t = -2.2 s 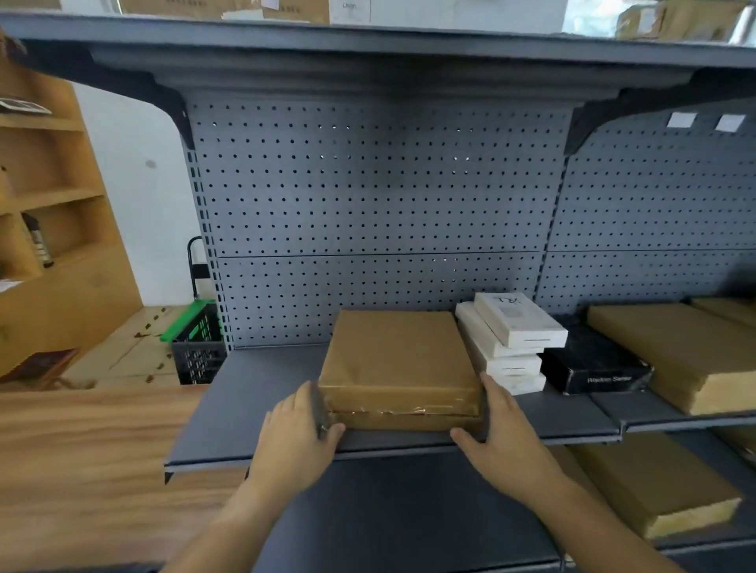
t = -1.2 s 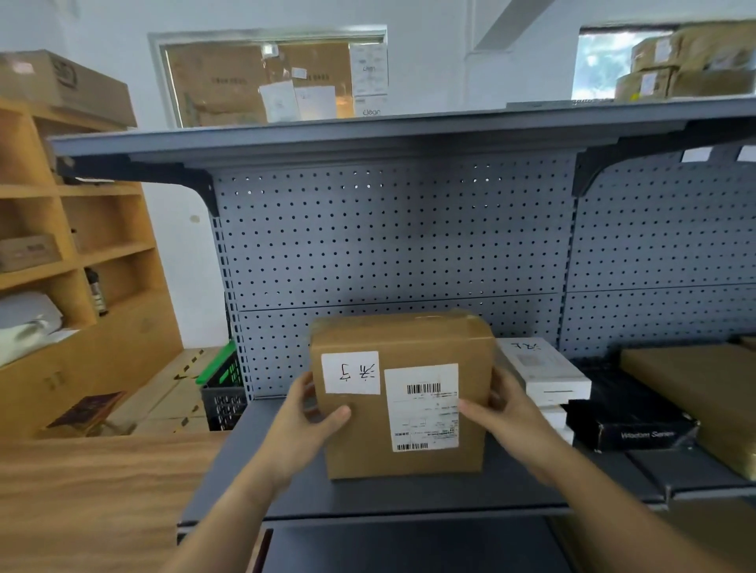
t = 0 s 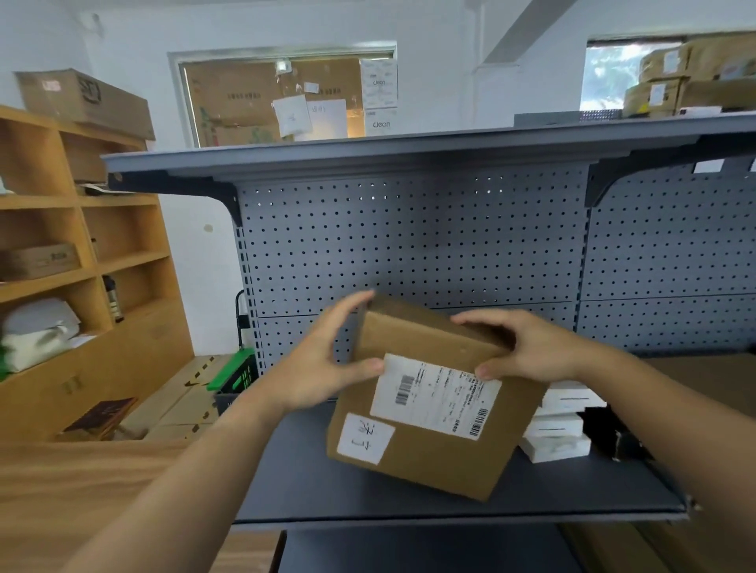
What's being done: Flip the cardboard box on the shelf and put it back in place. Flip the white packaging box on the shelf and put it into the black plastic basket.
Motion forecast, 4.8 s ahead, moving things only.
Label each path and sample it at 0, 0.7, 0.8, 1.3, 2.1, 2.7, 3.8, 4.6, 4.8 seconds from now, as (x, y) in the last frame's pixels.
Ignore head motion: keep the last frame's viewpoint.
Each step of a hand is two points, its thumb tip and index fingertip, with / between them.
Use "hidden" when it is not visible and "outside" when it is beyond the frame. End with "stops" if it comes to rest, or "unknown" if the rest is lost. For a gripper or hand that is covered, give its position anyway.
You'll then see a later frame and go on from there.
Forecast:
brown cardboard box with white labels: (432, 399) (397, 398) (394, 392) (405, 373) (425, 345) (425, 346) (380, 435) stops
small white box with handwriting on front: (573, 395) (573, 395) (573, 395) (573, 395) (573, 395) (573, 395) hidden (578, 373) (580, 367)
left hand: (389, 361)/(379, 293) (350, 360)/(363, 319) (338, 361)/(345, 321) (329, 380)/(326, 352) (334, 356)/(340, 338) (331, 358)/(338, 337) (324, 426)/(314, 427) (557, 365)/(524, 374) (552, 372)/(534, 395)
right hand: (472, 375)/(449, 317) (503, 376)/(522, 315) (502, 400)/(520, 340) (486, 369)/(500, 340) (512, 356)/(509, 325) (513, 357)/(509, 326) (443, 405)/(444, 410) (608, 376)/(608, 370) (597, 374)/(586, 376)

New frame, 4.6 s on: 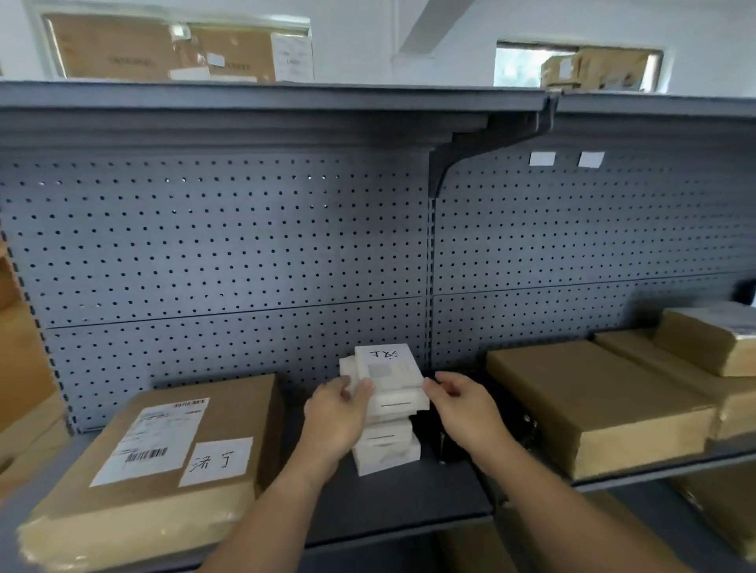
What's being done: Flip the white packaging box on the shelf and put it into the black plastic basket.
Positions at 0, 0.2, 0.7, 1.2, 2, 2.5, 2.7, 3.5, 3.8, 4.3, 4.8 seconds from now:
small white box with handwriting on front: (391, 378) (396, 372) (406, 337) (408, 334) (409, 345) (410, 355) (398, 352) (411, 343) (419, 340) (436, 341) (426, 342)
left hand: (369, 371)/(356, 380) (374, 377)/(368, 400) (378, 383)/(370, 356) (377, 378)/(363, 348) (371, 353)/(367, 313) (372, 369)/(370, 331) (357, 348)/(353, 324) (381, 361)/(380, 328) (430, 364)/(399, 323) (411, 365)/(428, 345) (402, 362)/(392, 347)
right hand: (426, 378)/(436, 370) (420, 376)/(418, 377) (428, 378)/(430, 354) (429, 384)/(434, 347) (457, 340)/(440, 336) (450, 333)/(428, 358) (432, 384)/(429, 349) (440, 357)/(423, 346) (440, 357)/(419, 345) (442, 363)/(444, 331) (454, 362)/(473, 328)

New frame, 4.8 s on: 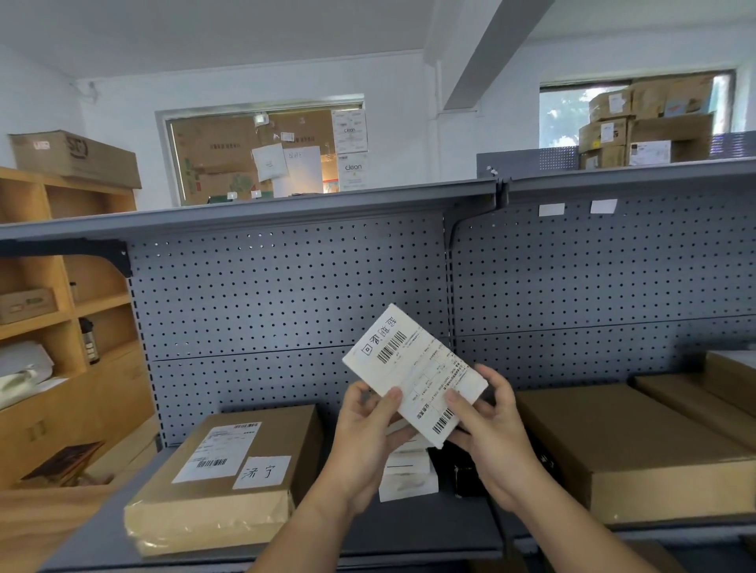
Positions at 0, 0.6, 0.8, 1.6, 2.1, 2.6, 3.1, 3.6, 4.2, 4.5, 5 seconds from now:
small white box with handwriting on front: (415, 376) (429, 407) (406, 378) (416, 368) (404, 382) (238, 466) outside outside outside outside outside
left hand: (400, 393)/(395, 380) (404, 389)/(412, 356) (380, 376)/(375, 345) (392, 373)/(383, 346) (340, 386)/(336, 370) (120, 534)/(107, 507) outside outside outside outside outside
right hand: (446, 394)/(466, 366) (441, 363)/(442, 309) (452, 368)/(466, 322) (444, 378)/(446, 349) (428, 391)/(432, 360) (273, 468)/(268, 430) outside outside outside outside outside

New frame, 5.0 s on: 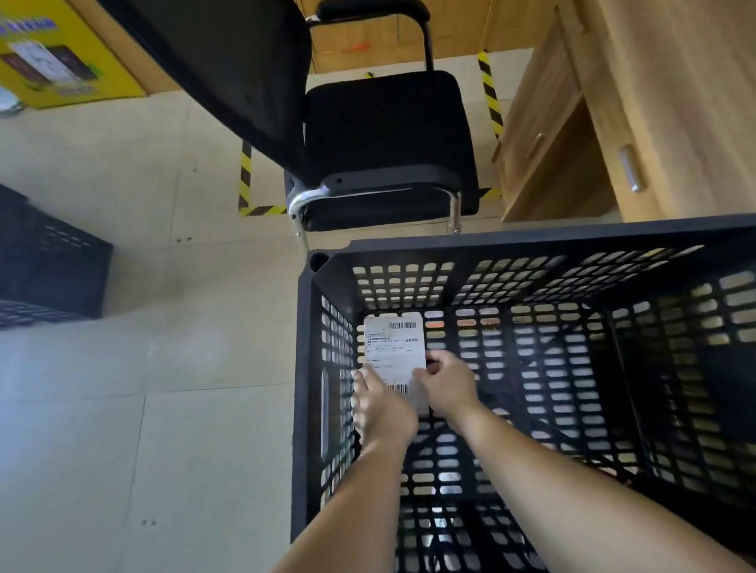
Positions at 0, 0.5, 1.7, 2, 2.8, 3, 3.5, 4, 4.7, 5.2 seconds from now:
left hand: (389, 394)/(362, 360) (403, 370)/(370, 359) unknown

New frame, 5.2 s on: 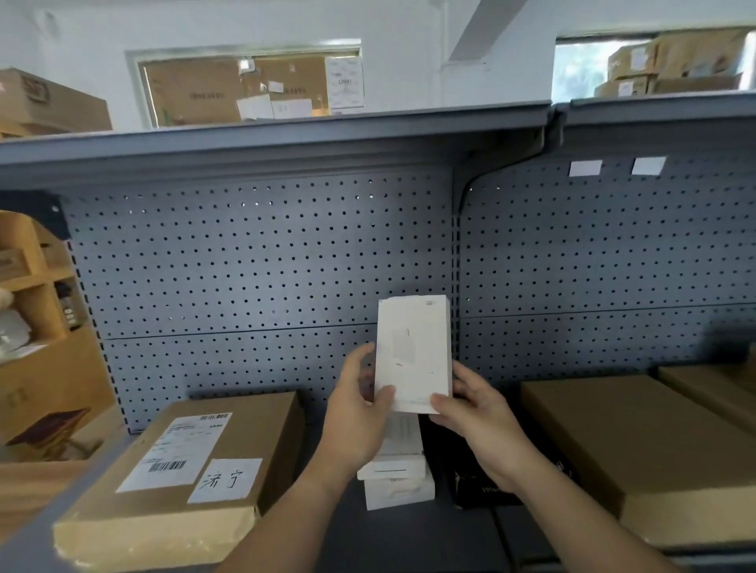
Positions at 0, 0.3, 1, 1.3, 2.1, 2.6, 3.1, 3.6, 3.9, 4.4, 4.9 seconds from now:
small white box with plain front: (413, 353) (425, 346) (414, 353) (422, 353) (425, 359) (425, 335) (443, 343) (435, 326) (438, 325) (442, 330) (370, 367)
left hand: (386, 388)/(377, 351) (409, 373)/(398, 342) (419, 361)/(408, 306) (404, 362)/(414, 320) (388, 345)/(354, 306) (384, 348)/(351, 316) (412, 352)/(404, 310) (412, 344)/(397, 303) (412, 343)/(399, 302) (409, 344)/(399, 306) (291, 396)/(280, 362)
right hand: (434, 402)/(434, 364) (434, 397)/(440, 354) (436, 369)/(424, 342) (422, 378)/(440, 335) (463, 373)/(458, 337) (464, 353)/(487, 325) (468, 308)/(487, 271) (462, 342)/(470, 305) (463, 343)/(472, 306) (467, 349)/(475, 312) (398, 381)/(402, 340)

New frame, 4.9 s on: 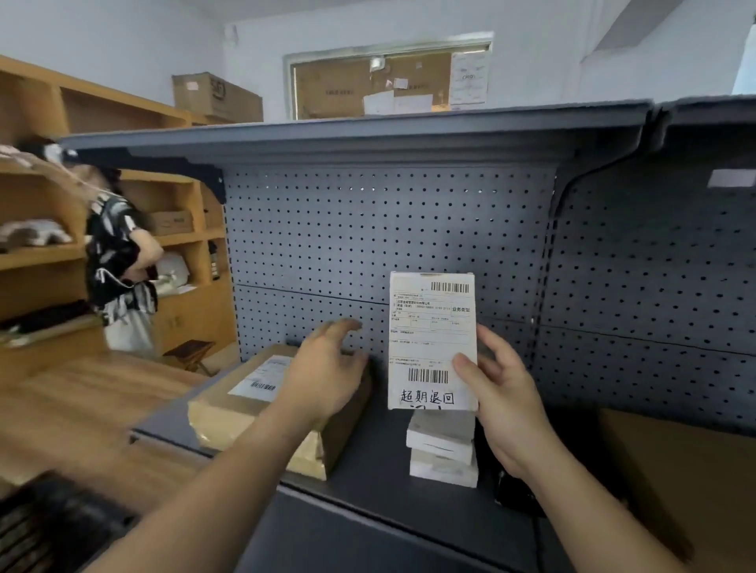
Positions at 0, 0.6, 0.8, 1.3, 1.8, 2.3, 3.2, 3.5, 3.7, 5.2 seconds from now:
small white box with plain front: (432, 341) (12, 439) outside outside outside outside outside outside outside hidden
left hand: (362, 350)/(358, 322) outside outside outside outside outside outside outside outside (227, 447)/(258, 400)
right hand: (456, 359)/(468, 324) (87, 438)/(89, 391) outside outside outside outside outside outside outside (236, 474)/(293, 419)

